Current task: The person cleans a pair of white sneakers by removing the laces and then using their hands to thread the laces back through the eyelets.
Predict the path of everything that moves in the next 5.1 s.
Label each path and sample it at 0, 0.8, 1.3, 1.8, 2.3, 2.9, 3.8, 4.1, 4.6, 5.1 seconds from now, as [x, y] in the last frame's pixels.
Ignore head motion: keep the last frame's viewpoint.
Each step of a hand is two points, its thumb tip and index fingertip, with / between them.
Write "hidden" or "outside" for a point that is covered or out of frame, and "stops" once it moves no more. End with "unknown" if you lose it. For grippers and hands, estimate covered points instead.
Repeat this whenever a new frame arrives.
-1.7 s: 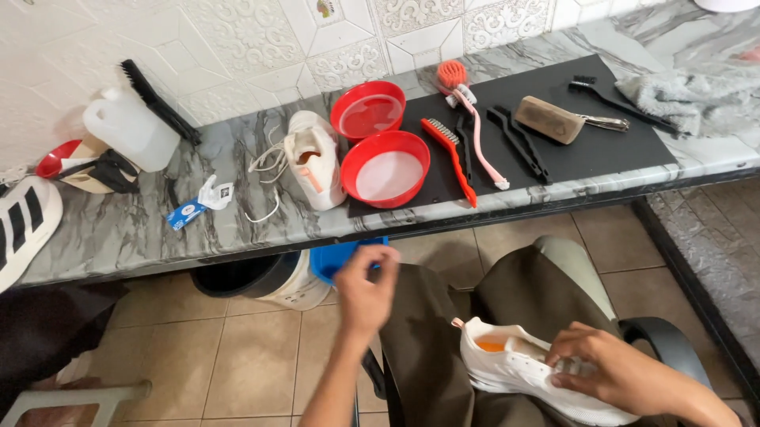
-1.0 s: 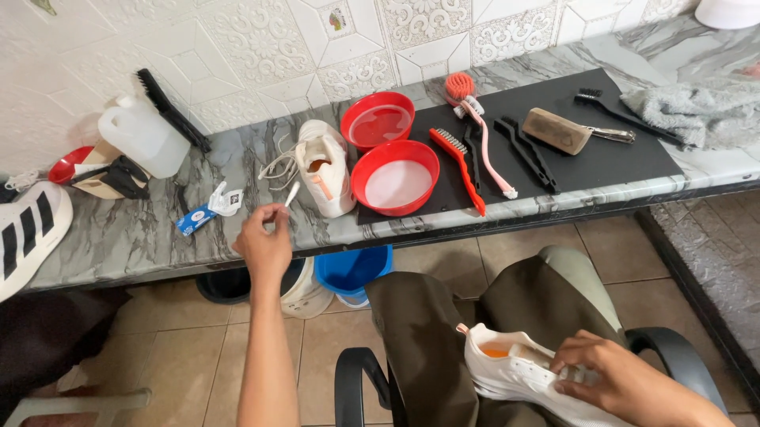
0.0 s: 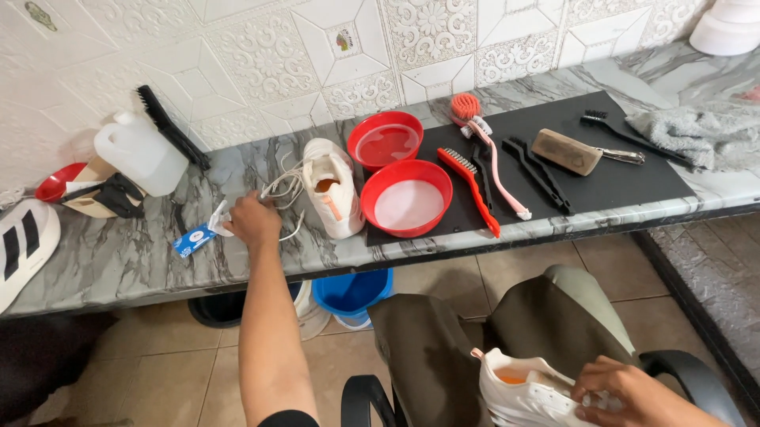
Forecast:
white sneaker with orange insole: [540, 397] [539, 401] [685, 324] outside outside stops
white elastic shoelace strip: [277, 184] [286, 171] [389, 215] [625, 298] [669, 359] [683, 387] [681, 416] [686, 420] [706, 426] [689, 423]
left hand: [265, 201]/[263, 195] [263, 188]/[256, 181] [358, 242]/[355, 235] [577, 318]/[575, 318] [641, 367]/[641, 364] [646, 380]/[644, 372] [676, 414]/[679, 413] [680, 421]/[672, 413] [696, 425]/[690, 413] [680, 423]/[680, 416]
right hand: [573, 410]/[578, 410] [568, 407]/[570, 406] [729, 333]/[722, 326] outside [673, 370]/[685, 339] [642, 377]/[649, 367] [669, 407]/[681, 399] [675, 413]/[682, 403] [686, 414]/[689, 402] [679, 399]/[698, 412]

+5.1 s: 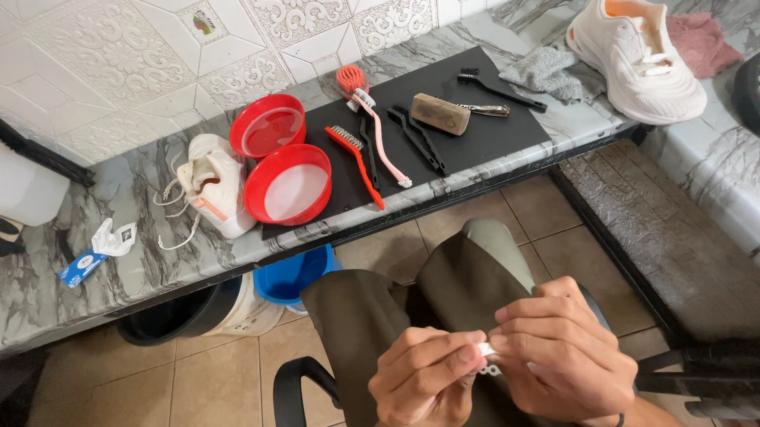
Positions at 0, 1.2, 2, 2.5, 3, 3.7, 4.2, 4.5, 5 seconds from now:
white elastic shoelace strip: [488, 353] [488, 346] [484, 334] [487, 335] [493, 353] [496, 320] [480, 307] [480, 309] [251, 261]
left hand: [482, 355]/[476, 351] [475, 347]/[474, 341] [483, 339]/[479, 322] [472, 329]/[480, 325] [478, 346]/[482, 342] [470, 318]/[465, 309] [474, 316]/[463, 304] [473, 318]/[465, 302] [235, 283]/[229, 273]
right hand: [484, 335]/[499, 342] [477, 343]/[496, 333] [483, 332]/[491, 320] [489, 321]/[499, 321] [487, 343]/[495, 332] [482, 329]/[477, 309] [488, 317]/[475, 306] [485, 322]/[477, 306] [508, 280]/[497, 255]

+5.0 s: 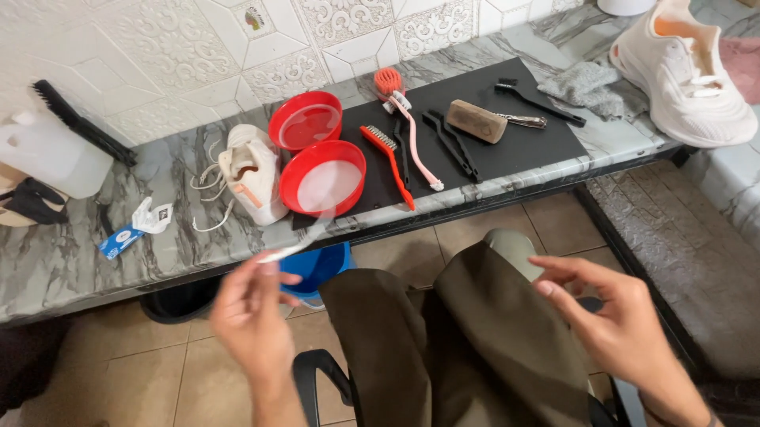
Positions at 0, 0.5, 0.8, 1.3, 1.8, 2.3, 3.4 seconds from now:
white sneaker with orange insole: [685, 76] [685, 76] [685, 76] [704, 70] [753, 70] [627, 281] [480, 331]
white elastic shoelace strip: [303, 242] [172, 201] [191, 216] [194, 222] stops
left hand: [271, 266]/[266, 256] [192, 218]/[189, 216] [213, 221]/[209, 220] [190, 236]/[175, 228] [213, 285]/[211, 279] [372, 215]/[397, 188] [484, 361]/[459, 290]
right hand: [539, 289]/[529, 263] [606, 229]/[604, 209] [660, 158]/[707, 122] [673, 133]/[725, 106] [700, 140]/outside [663, 350]/[714, 299] [503, 311]/[500, 313]

